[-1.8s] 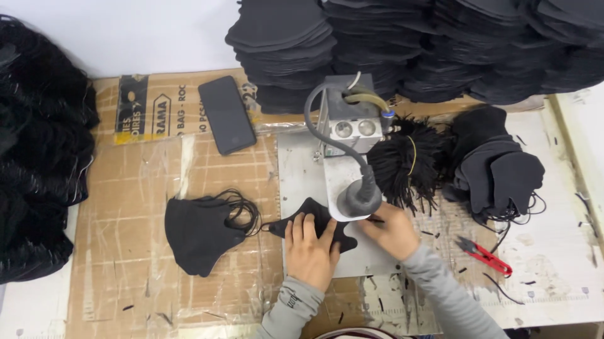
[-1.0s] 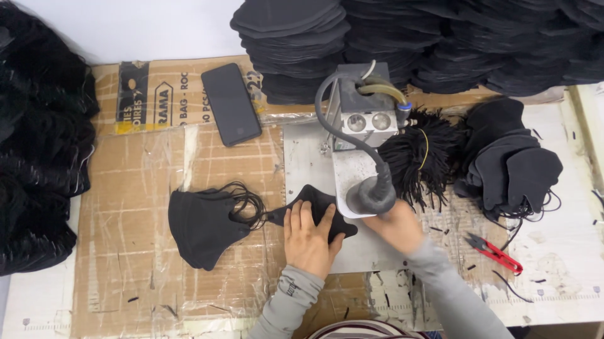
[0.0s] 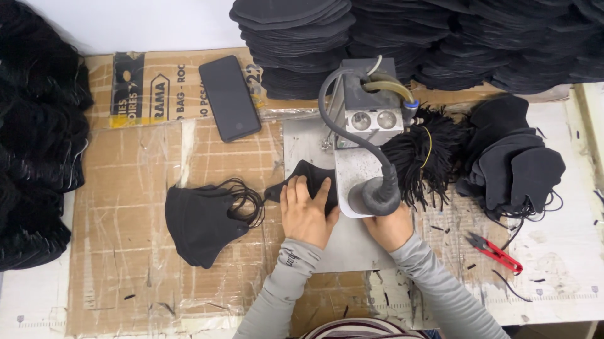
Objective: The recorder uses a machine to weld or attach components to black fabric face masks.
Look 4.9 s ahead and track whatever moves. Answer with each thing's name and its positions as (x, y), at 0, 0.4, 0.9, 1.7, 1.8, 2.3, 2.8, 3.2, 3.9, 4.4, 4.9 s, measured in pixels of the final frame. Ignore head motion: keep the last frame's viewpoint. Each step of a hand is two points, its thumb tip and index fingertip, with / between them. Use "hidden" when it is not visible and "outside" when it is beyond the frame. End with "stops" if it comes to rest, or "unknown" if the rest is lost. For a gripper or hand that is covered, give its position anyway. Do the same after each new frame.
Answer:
black fabric face mask: (310, 183) (309, 181) (273, 215) (215, 212) stops
black fabric face mask: (536, 174) (536, 174) (523, 166) (534, 173) (430, 231) (351, 232) (319, 210) (314, 205) (313, 203) (312, 198) (308, 184)
black elastic ear loop: hidden hidden hidden hidden hidden hidden (374, 211) (368, 228) hidden hidden hidden
left hand: (338, 209)/(327, 179) (337, 208)/(324, 176) (268, 225)/(262, 197) (256, 233)/(250, 219) (322, 257)/(314, 233) (326, 257)/(328, 241) (336, 232)/(339, 204) (344, 234)/(336, 202) (345, 231)/(338, 200) (343, 228)/(335, 196) (338, 214)/(330, 179)
right hand: (364, 211)/(365, 197) (366, 210)/(366, 197) (505, 189)/(529, 184) (514, 207)/(518, 206) (437, 244)/(441, 236) (400, 165)/(400, 159) (386, 209)/(383, 202) (377, 211)/(374, 203) (366, 205)/(367, 192) (373, 210)/(371, 199) (366, 212)/(366, 201)

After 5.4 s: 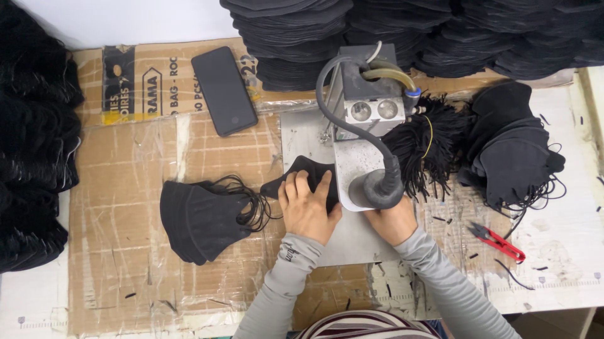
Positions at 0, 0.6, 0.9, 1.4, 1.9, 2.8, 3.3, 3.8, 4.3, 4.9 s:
black fabric face mask: (305, 180) (308, 177) (321, 208) (200, 210) (209, 214) stops
black fabric face mask: (518, 164) (518, 164) (524, 153) (526, 152) (392, 266) (347, 233) (342, 230) (321, 216) (325, 199) (319, 189)
black elastic ear loop: hidden hidden hidden hidden hidden hidden (368, 213) (388, 207) hidden hidden
left hand: (340, 206)/(328, 172) (341, 204)/(326, 169) (315, 215)/(310, 184) (209, 220)/(186, 199) (376, 286)/(367, 253) (321, 262)/(326, 249) (341, 250)/(329, 232) (325, 232)/(330, 204) (343, 224)/(335, 192) (340, 215)/(331, 184)
right hand: (366, 205)/(367, 190) (372, 201)/(374, 188) (478, 173)/(509, 170) (493, 178)/(508, 169) (375, 279)/(377, 271) (391, 206)/(384, 195) (372, 214)/(368, 209) (388, 217)/(382, 212) (362, 195)/(361, 184) (379, 206)/(378, 195)

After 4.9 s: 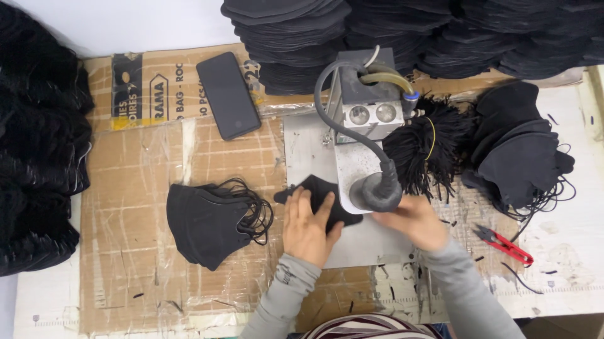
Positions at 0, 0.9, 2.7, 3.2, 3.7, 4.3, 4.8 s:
black fabric face mask: (316, 200) (310, 188) (197, 240) (193, 229) stops
black fabric face mask: (524, 165) (524, 165) hidden (525, 216) (338, 234) (328, 213) (323, 211)
left hand: (340, 224)/(331, 193) (339, 209)/(326, 179) (208, 226)/(212, 206) (264, 223)/(244, 201) (319, 269)/(324, 256) (340, 233)/(341, 202) (347, 235)/(338, 201)
right hand: (379, 215)/(379, 204) (366, 211)/(369, 200) unknown

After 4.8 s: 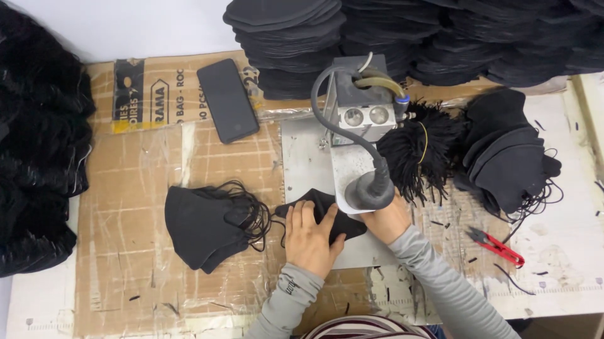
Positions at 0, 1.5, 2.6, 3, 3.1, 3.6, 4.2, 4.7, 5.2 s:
black fabric face mask: (319, 213) (306, 188) (223, 201) (204, 224) stops
black fabric face mask: (512, 172) (512, 172) (558, 173) (374, 252) (380, 262) (340, 230) (319, 211) (313, 209) (309, 193)
left hand: (343, 237)/(334, 204) (331, 211)/(321, 179) (233, 216)/(213, 192) (374, 289)/(364, 256) (374, 296)/(360, 263) (324, 262)/(326, 249) (335, 232)/(332, 204) (334, 231)/(329, 202) (331, 217)/(322, 188)
right hand: (360, 206)/(361, 194) (369, 207)/(367, 199) (545, 191)/(549, 192) (395, 264)/(395, 251) (376, 276)/(383, 266) (393, 204)/(383, 192) (358, 206)/(359, 197) (348, 203)/(352, 193) (377, 234)/(367, 226)

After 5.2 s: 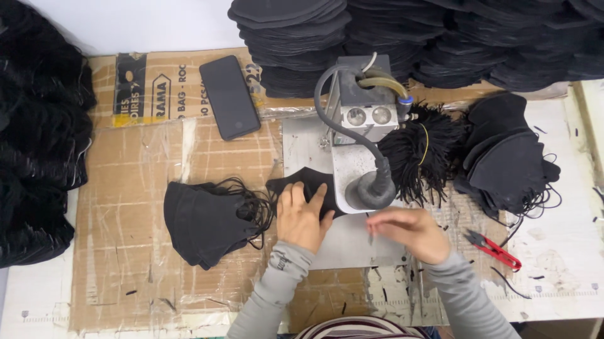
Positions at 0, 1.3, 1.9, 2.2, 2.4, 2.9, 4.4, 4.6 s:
black fabric face mask: (310, 189) (305, 198) (205, 207) (203, 220) stops
black fabric face mask: (512, 170) (512, 170) (505, 158) (525, 160) (471, 179) (342, 226) (316, 210) (315, 208)
left hand: (331, 214)/(323, 185) (319, 216)/(314, 188) (209, 225)/(183, 204) (256, 226)/(245, 207) (334, 252)/(329, 226) (321, 258)/(324, 246) (343, 233)/(333, 200) (344, 232)/(333, 199)
right hand: (378, 231)/(368, 223) (461, 185)/(484, 163) (480, 187)/(496, 166) (494, 184)/(495, 173) (465, 212)/(466, 208) (383, 184)/(380, 176) (362, 204)/(362, 194) (359, 202)/(358, 190)

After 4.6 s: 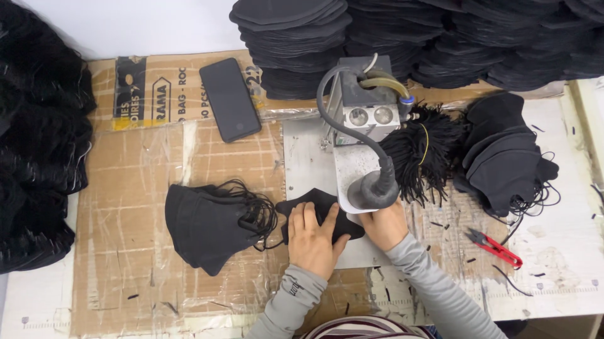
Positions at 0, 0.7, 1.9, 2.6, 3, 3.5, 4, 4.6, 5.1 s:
black fabric face mask: (318, 213) (313, 206) (308, 187) (230, 199) (208, 218) stops
black fabric face mask: (512, 175) (512, 175) (512, 175) (545, 173) (374, 236) (374, 240) (339, 229) (317, 208) (317, 203)
left hand: (346, 237)/(335, 204) (342, 227)/(330, 194) (338, 208)/(322, 177) (243, 221)/(230, 191) (351, 274)/(342, 240) (353, 266)/(348, 256) (335, 257)/(331, 233) (341, 232)/(332, 200) (341, 226)/(331, 193)
right hand: (361, 207)/(360, 194) (374, 221)/(371, 210) (357, 209)/(362, 192) (513, 201)/(529, 195) (397, 254)/(402, 240) (377, 264)/(377, 250) (378, 153)/(379, 146) (356, 204)/(356, 197) (355, 196)/(354, 188)

